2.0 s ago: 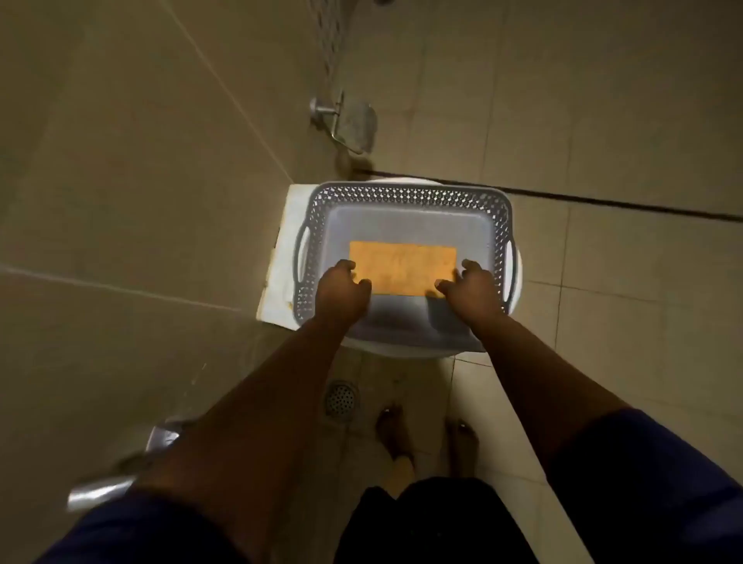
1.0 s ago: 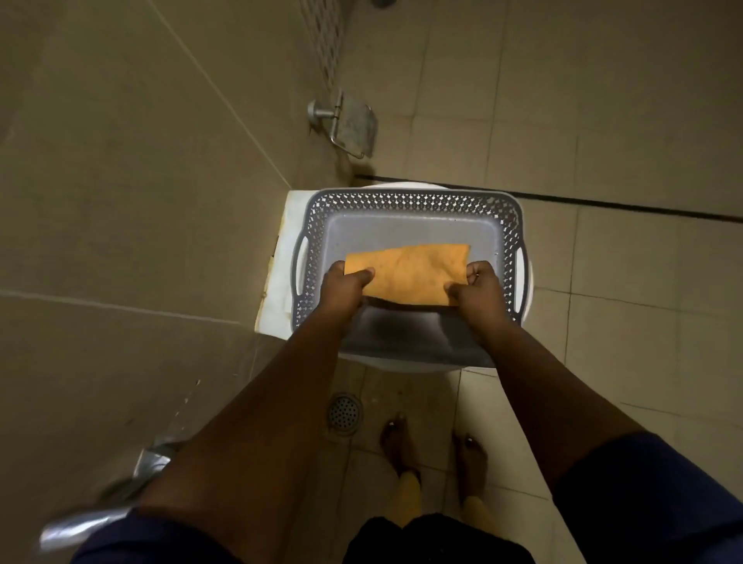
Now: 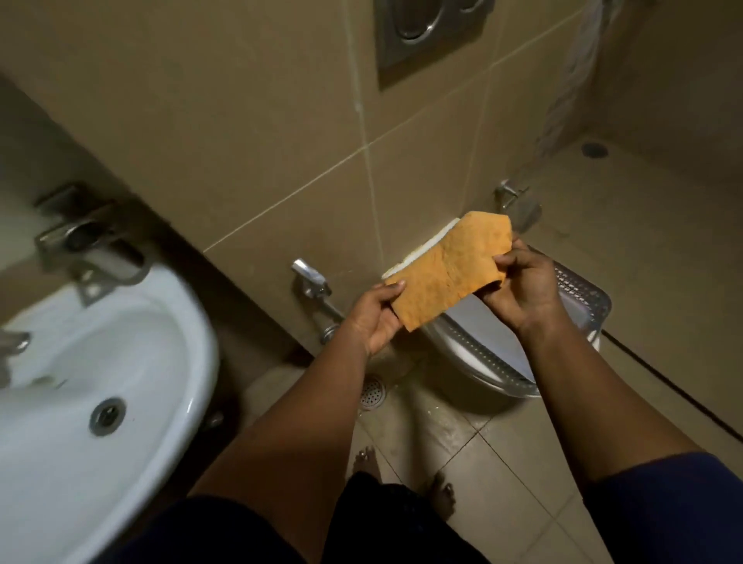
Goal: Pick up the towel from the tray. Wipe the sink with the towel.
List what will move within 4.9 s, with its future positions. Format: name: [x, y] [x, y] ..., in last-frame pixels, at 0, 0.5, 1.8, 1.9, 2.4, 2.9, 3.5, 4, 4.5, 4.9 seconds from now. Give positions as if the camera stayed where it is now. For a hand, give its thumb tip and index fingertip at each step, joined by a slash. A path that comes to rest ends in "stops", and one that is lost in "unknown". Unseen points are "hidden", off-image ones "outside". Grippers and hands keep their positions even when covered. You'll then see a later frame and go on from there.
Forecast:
orange towel: [449, 269] [208, 351] outside outside outside outside outside outside outside outside
left hand: [407, 285]/[416, 278] [149, 380]/[135, 360] outside outside outside outside outside outside outside outside
right hand: [495, 264]/[488, 229] [260, 317]/[247, 301] outside outside outside outside outside outside outside outside

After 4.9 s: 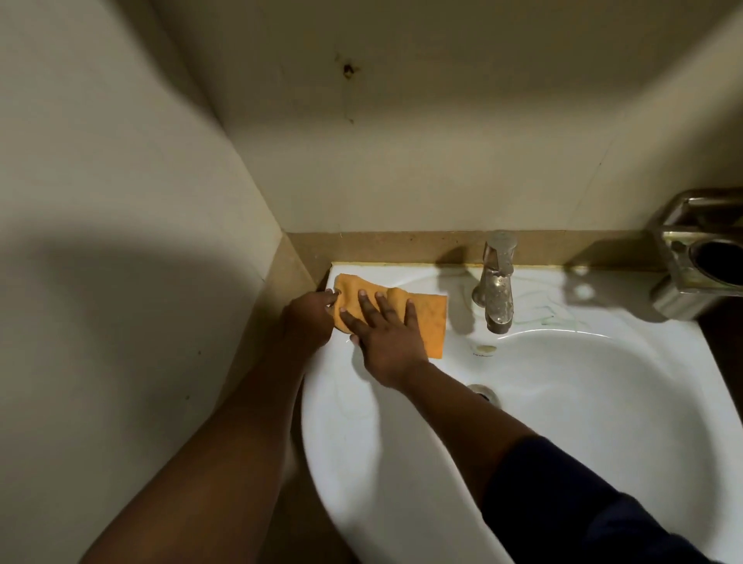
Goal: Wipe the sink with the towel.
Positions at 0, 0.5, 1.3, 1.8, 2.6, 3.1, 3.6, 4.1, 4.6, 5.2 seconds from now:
orange towel: [391, 315] [369, 346] [341, 465] [360, 482] [418, 543] outside outside outside outside [711, 498]
left hand: [332, 303]/[327, 297] [329, 293]/[334, 276] [327, 338]/[334, 308] [317, 394]/[317, 358] [350, 464]/[321, 426] [360, 478]/[326, 441] [394, 498]/[347, 461] outside/[468, 501] outside/[487, 493] outside/[541, 485]
right hand: [353, 332]/[342, 303] [321, 362]/[311, 337] [311, 502]/[304, 493] [311, 490]/[335, 429] outside/[376, 499] outside/[414, 525] outside/[563, 544] outside outside [710, 530]/[671, 500]

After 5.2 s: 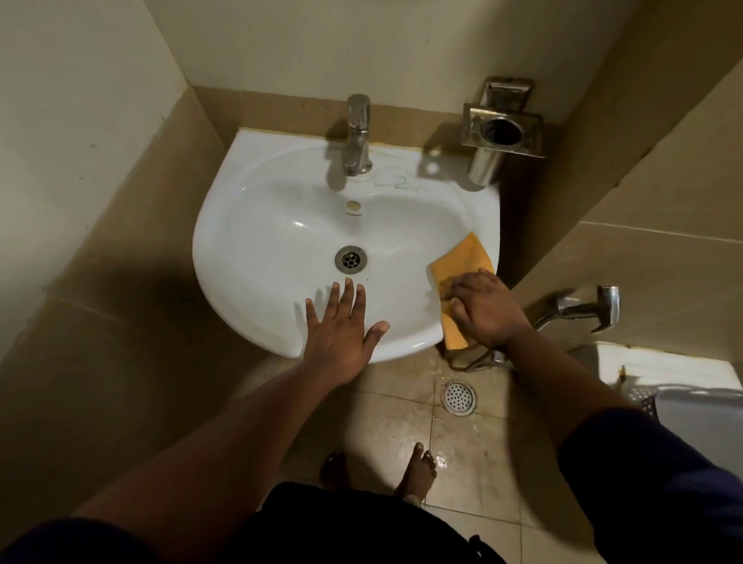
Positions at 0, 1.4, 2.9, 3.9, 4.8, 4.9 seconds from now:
orange towel: [462, 290] [475, 241] [470, 254] [385, 303] [316, 314] [285, 299]
left hand: [383, 319]/[361, 282] [449, 293]/[415, 265] [420, 317]/[398, 278] [319, 302]/[309, 271] [258, 268]/[245, 241] [256, 264]/[244, 237]
right hand: [449, 299]/[447, 302] [457, 255]/[469, 215] [455, 277]/[458, 242] [355, 317]/[377, 292] [289, 323]/[311, 304] [255, 305]/[278, 286]

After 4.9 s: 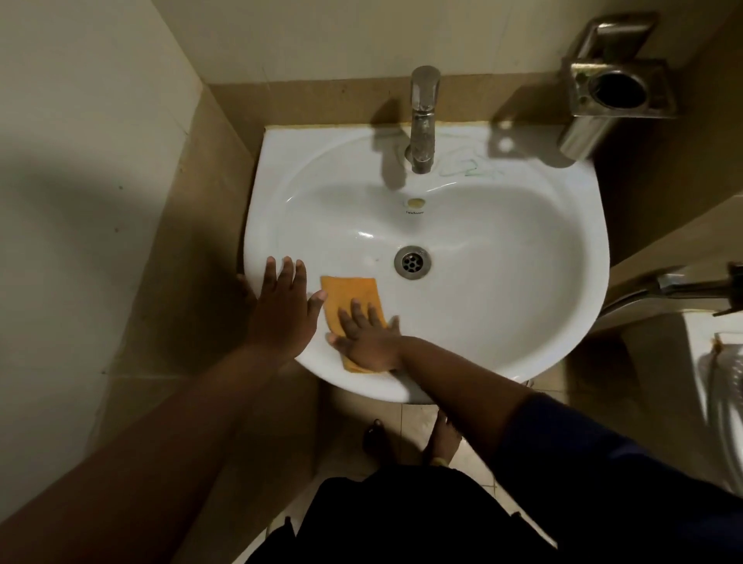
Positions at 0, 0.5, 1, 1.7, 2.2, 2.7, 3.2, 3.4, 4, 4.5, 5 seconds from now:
orange towel: [355, 322] [398, 336] [311, 251] [350, 275] [371, 283] [355, 260] [327, 215] [323, 180] [330, 166] [384, 172] [386, 175]
left hand: [321, 290]/[299, 259] [312, 282]/[290, 251] [312, 264]/[290, 256] [312, 249]/[288, 227] [312, 247]/[290, 223] [317, 243]/[292, 221] [311, 236]/[286, 218] [312, 225]/[286, 211] [311, 183]/[284, 160] [343, 175]/[318, 146] [358, 158]/[348, 136]
right hand: [326, 337]/[341, 307] [387, 354]/[391, 325] [285, 282]/[301, 237] [325, 290]/[344, 260] [347, 301]/[365, 273] [326, 264]/[345, 231] [308, 234]/[319, 201] [294, 199]/[309, 155] [300, 184]/[304, 141] [351, 177]/[381, 142] [355, 174]/[375, 140]

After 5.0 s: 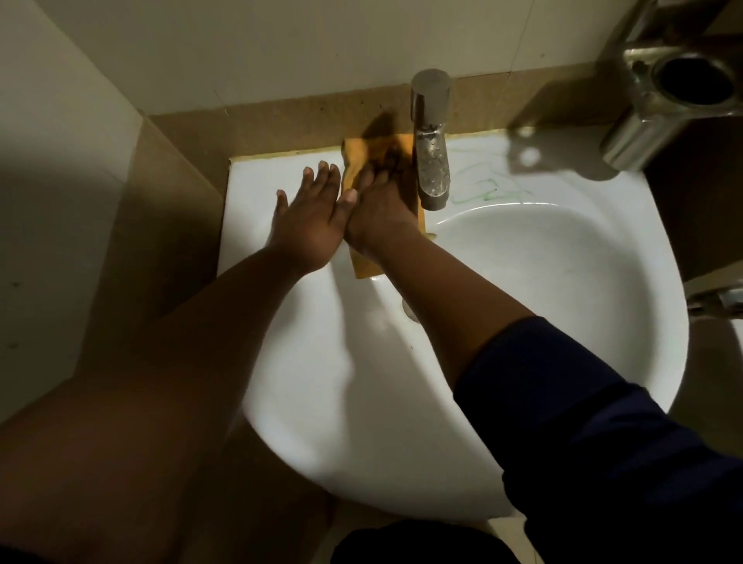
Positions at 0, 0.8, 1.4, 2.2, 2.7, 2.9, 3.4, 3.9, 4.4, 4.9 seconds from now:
orange towel: [384, 205] [440, 223] [477, 190] [531, 209] [536, 197] [541, 207] [488, 195] [489, 190] [502, 183] [528, 185]
left hand: [349, 190]/[333, 161] [416, 223]/[398, 188] [441, 201]/[424, 168] [450, 217]/[412, 168] [445, 216]/[414, 167] [448, 216]/[413, 168] [448, 213]/[415, 167] [442, 212]/[417, 169] [449, 218]/[416, 173] [448, 217]/[414, 174]
right hand: [347, 208]/[367, 164] [414, 234]/[432, 195] [432, 196]/[450, 145] [507, 218]/[525, 173] [515, 195]/[533, 164] [519, 211]/[541, 169] [449, 209]/[450, 163] [442, 201]/[446, 157] [458, 188]/[466, 150] [487, 187]/[498, 149]

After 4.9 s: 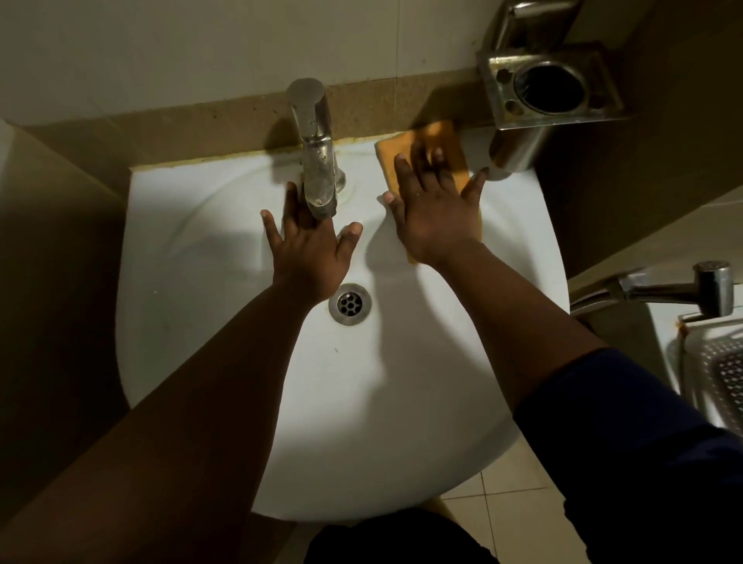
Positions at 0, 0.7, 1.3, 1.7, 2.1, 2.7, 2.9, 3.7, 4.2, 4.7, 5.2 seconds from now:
orange towel: [431, 187] [457, 194] [467, 195] [484, 198] [501, 240] [517, 262] [521, 262] [520, 279] [507, 379] [450, 441] [375, 470]
left hand: [354, 222]/[322, 180] [352, 222]/[317, 177] [353, 224]/[318, 178] [352, 224]/[319, 177] [355, 222]/[319, 176] [442, 258]/[404, 210] [479, 259]/[443, 208] [486, 351]/[448, 302] [454, 418]/[416, 356] [404, 408]/[368, 355] [335, 397]/[299, 350]
right hand: [390, 191]/[402, 152] [421, 195]/[436, 159] [439, 180]/[462, 181] [458, 179]/[484, 180] [490, 210]/[520, 169] [509, 265]/[542, 212] [507, 254]/[549, 204] [500, 292]/[549, 228] [486, 385]/[504, 334] [411, 460]/[428, 399] [352, 506]/[360, 445]

